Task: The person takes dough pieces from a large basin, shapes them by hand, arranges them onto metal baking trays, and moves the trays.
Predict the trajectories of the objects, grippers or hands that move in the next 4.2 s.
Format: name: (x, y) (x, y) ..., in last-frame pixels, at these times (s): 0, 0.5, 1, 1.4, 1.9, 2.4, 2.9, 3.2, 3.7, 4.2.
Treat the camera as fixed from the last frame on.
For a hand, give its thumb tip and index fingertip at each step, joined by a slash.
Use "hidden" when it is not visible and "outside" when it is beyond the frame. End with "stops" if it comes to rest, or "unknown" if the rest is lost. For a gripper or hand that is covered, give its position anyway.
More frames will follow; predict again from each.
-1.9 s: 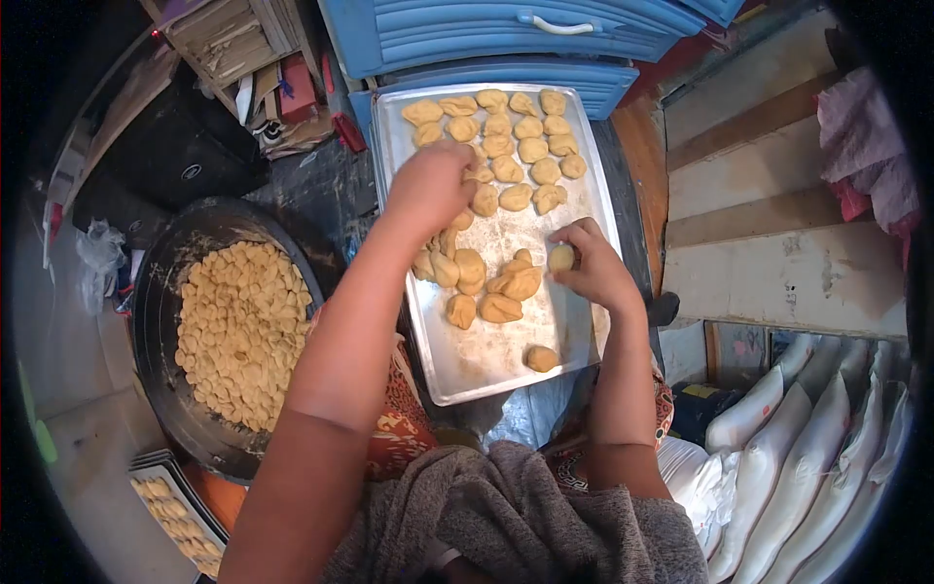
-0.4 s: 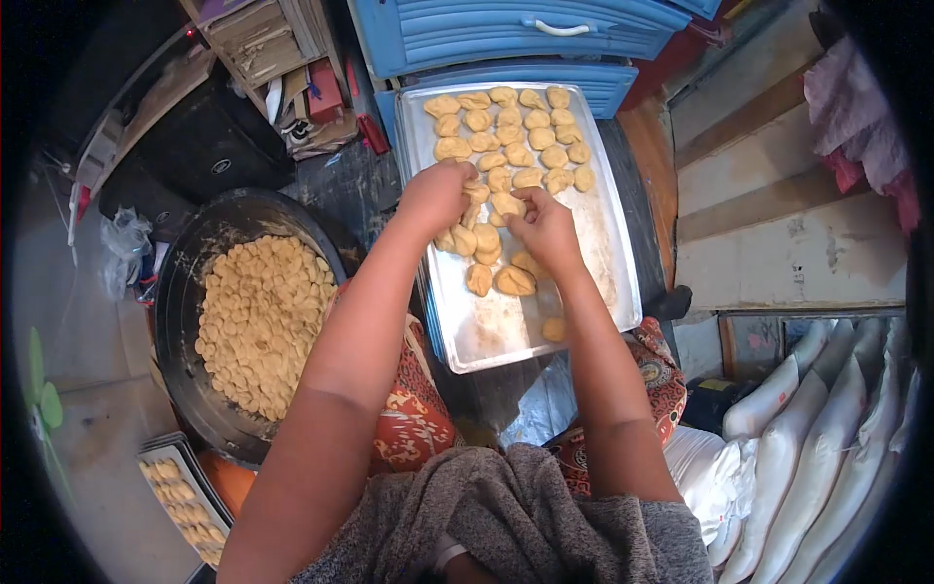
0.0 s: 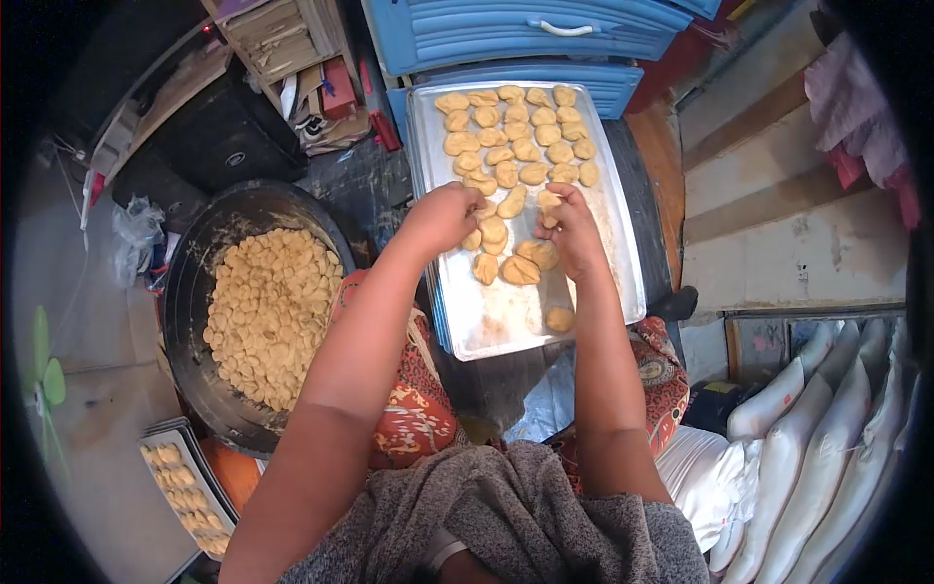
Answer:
oval dough piece: (543, 255) (543, 255) (543, 255) (538, 253) (560, 214) (561, 236) (590, 229) (589, 197) hidden hidden
oblong dough piece: (527, 250) (527, 250) (527, 250) (526, 252) (570, 198) (564, 211) (562, 200) (562, 200) (562, 199) (557, 193)
small dough piece: (549, 203) (552, 197) (536, 194) (538, 201) hidden hidden hidden (531, 195) stops
left hand: (474, 222)/(478, 206) (473, 209)/(487, 199) (503, 203)/(511, 192) (526, 208)/(535, 202) (537, 201)/(547, 193) (546, 215)/(572, 193) (542, 189)/(549, 175) (517, 166)/(517, 150) (524, 207)/(525, 190) (530, 199)/(531, 192)
right hand: (549, 205)/(551, 187) (542, 198)/(551, 182) (531, 197)/(539, 189) (534, 249)/(538, 234) (571, 205)/(581, 191) (569, 243)/(575, 236) (591, 243)/(597, 219) (592, 212)/(591, 203) (572, 204)/(569, 185) (568, 195)/(576, 189)

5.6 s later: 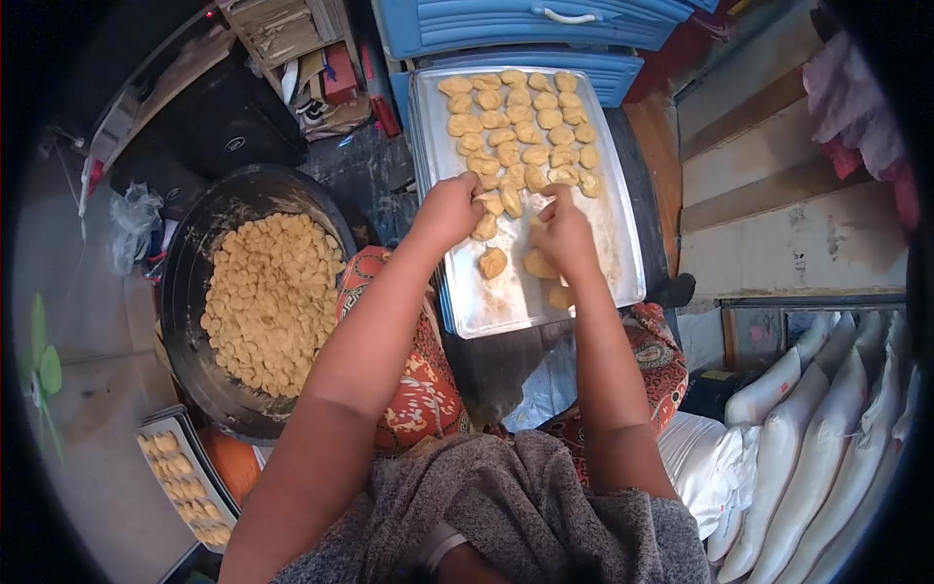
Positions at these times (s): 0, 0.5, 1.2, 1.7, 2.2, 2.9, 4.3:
large folded dough piece: (539, 264) (539, 264) (539, 264) (539, 264) (539, 264) (539, 264) (531, 163)
small dough piece: (485, 226) (485, 226) (506, 224) (548, 204) (562, 185) stops
left hand: (482, 205)/(474, 194) (484, 210)/(476, 199) (480, 204)/(472, 194) (519, 217)/(518, 195) (521, 214)/(520, 186) (539, 215)/(543, 213) (533, 167)/(534, 158)
right hand: (531, 230)/(545, 196) (528, 213)/(522, 203) (505, 235)/(515, 220) (548, 175)/(558, 169) (567, 179)/(557, 162) (567, 237)/(578, 225) (574, 303)/(565, 280)

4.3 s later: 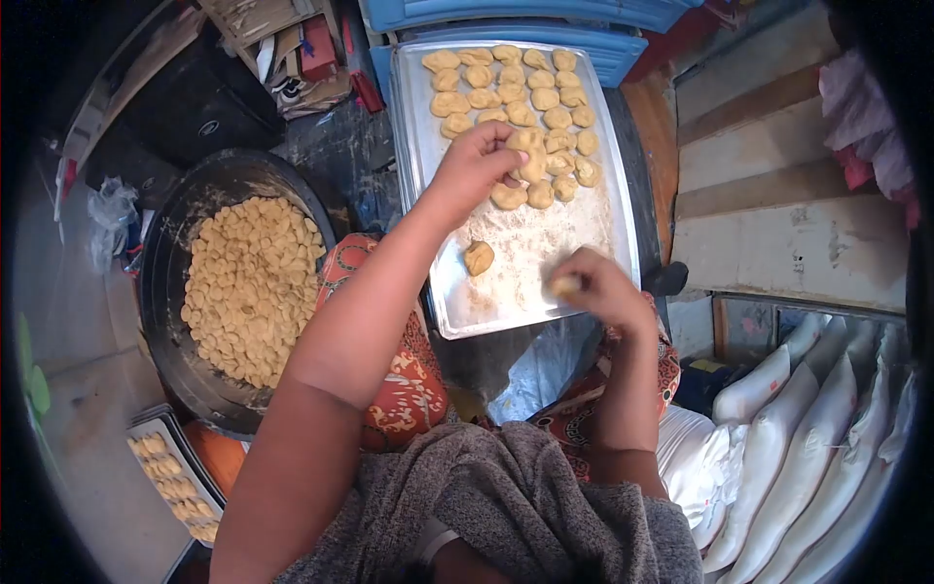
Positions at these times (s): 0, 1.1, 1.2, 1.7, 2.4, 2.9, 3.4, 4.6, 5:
round dough piece: (563, 286) (592, 190) stops
large folded dough piece: (527, 155) (506, 193) (508, 192) (526, 201) (284, 323) (258, 463) (266, 405) (259, 357) (267, 349)
torn dough piece: hidden hidden hidden hidden (397, 254) (256, 436) (264, 385) (275, 354) (531, 210)
left hand: (529, 157)/(529, 146) (503, 188)/(504, 172) (499, 185)/(500, 170) (474, 189)/(481, 174) (277, 318)/(281, 303) (244, 464)/(246, 456) (262, 408)/(258, 392) (247, 363)/(248, 352) (262, 365)/(257, 330)
right hand: (566, 301)/(557, 276) (513, 206)/(520, 173) (523, 203)/(526, 177) (589, 219)/(601, 207) (414, 239)/(397, 225) (248, 427)/(244, 418) (258, 378)/(258, 374) (279, 359)/(271, 337) (536, 215)/(530, 201)

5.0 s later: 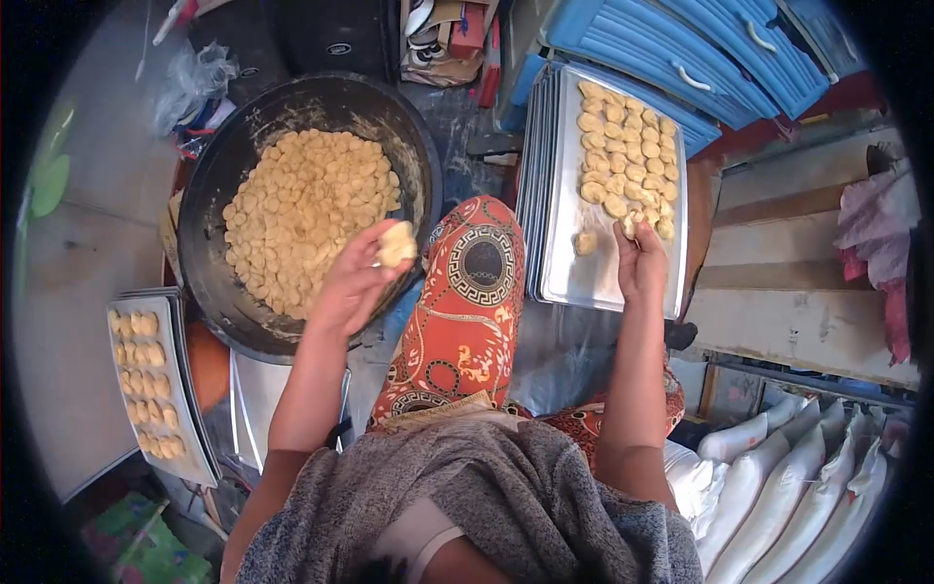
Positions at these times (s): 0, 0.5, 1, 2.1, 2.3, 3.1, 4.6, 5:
large folded dough piece: (395, 244) (601, 207) (610, 222) hidden hidden hidden hidden hidden
torn dough piece: (636, 222) (616, 238) (628, 240) hidden hidden hidden hidden hidden
creased dough piece: (584, 242) (584, 242) (584, 242) (580, 186) hidden hidden hidden hidden
large clump of dough pieces: hidden hidden hidden hidden hidden (353, 239) (638, 231) (628, 213)
left hand: (384, 257)/(387, 224) (599, 213)/(596, 203) (594, 217)/(596, 209) (582, 175)/(567, 157) (402, 165)/(386, 161) (360, 248)/(352, 235) (651, 239)/(647, 232) (655, 198)/(647, 193)
right hand: (640, 226)/(637, 216) (618, 246)/(625, 231) (624, 246)/(629, 234) (583, 206)/(595, 183) (418, 251)/(412, 214) (384, 261)/(383, 240) (665, 231)/(670, 212) (709, 252)/(708, 244)

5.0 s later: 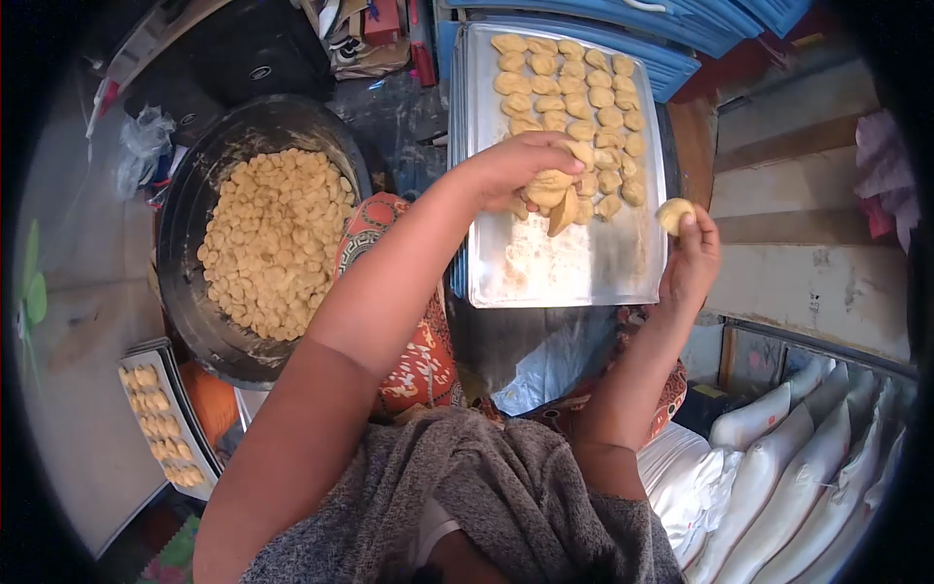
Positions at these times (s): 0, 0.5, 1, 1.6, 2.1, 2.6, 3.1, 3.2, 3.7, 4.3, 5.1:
large clump of dough pieces: (556, 188) (532, 180) (517, 181) (533, 173) (525, 152) (550, 174) (566, 177) (565, 172) (574, 176) (576, 187) (582, 193)
round dough piece: (674, 216) (634, 218) stops
small dough piece: hidden hidden hidden hidden hidden hidden (635, 203) (627, 214) (589, 232) (615, 234) (636, 252)
left hand: (584, 163)/(585, 154) (559, 151)/(561, 154) (545, 162)/(561, 157) (547, 136)/(556, 137) (539, 118)/(547, 121) (566, 136)/(573, 155) (584, 189)/(592, 164) (580, 181)/(591, 159) (581, 187)/(592, 160) (578, 176)/(593, 166) (581, 188)/(586, 182)
right hand: (687, 217)/(686, 206) (636, 220)/(652, 210) (587, 223)/(595, 211) (559, 207)/(577, 178) (554, 242)/(561, 223) (569, 220)/(587, 191) (638, 201)/(639, 191) (635, 212)/(639, 197) (593, 232)/(617, 209) (608, 240)/(622, 224) (646, 254)/(648, 247)

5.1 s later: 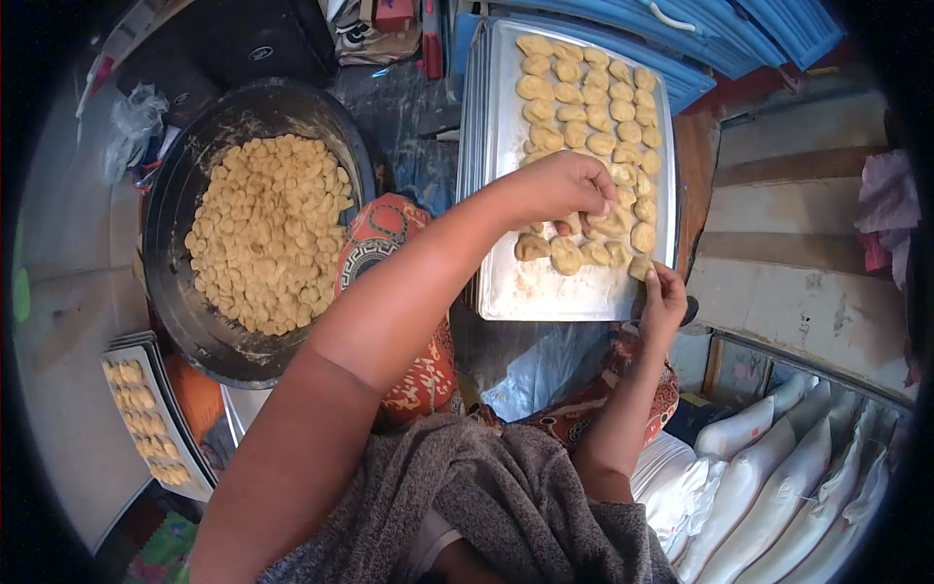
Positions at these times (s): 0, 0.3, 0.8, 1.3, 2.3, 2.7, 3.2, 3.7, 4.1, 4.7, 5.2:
large clump of dough pieces: (606, 215) (596, 213) (558, 266) (587, 218) hidden hidden hidden hidden hidden hidden hidden
small clump of dough pieces: hidden hidden hidden hidden hidden hidden (281, 257) (334, 346) (540, 186) (579, 218) (572, 211)
oblong dough piece: hidden hidden hidden hidden hidden hidden hidden (386, 326) (640, 280) (599, 278) (598, 284)
left hand: (607, 211)/(610, 204) (599, 205)/(600, 194) (562, 266)/(573, 242) (577, 237)/(602, 206) (397, 268)/(395, 224) (352, 263)/(352, 245) (287, 267)/(280, 241) (314, 366)/(335, 291) (554, 175)/(563, 154) (604, 209)/(603, 201) (597, 196)/(597, 194)
right hand: (652, 273)/(655, 265) (636, 278)/(644, 261) (561, 276)/(574, 250) (554, 295)/(562, 270) (553, 318)/(568, 298) (306, 406)/(287, 381) (298, 351)/(287, 304) (370, 351)/(377, 306) (646, 294)/(654, 272) (600, 287)/(611, 272) (612, 291)/(617, 279)

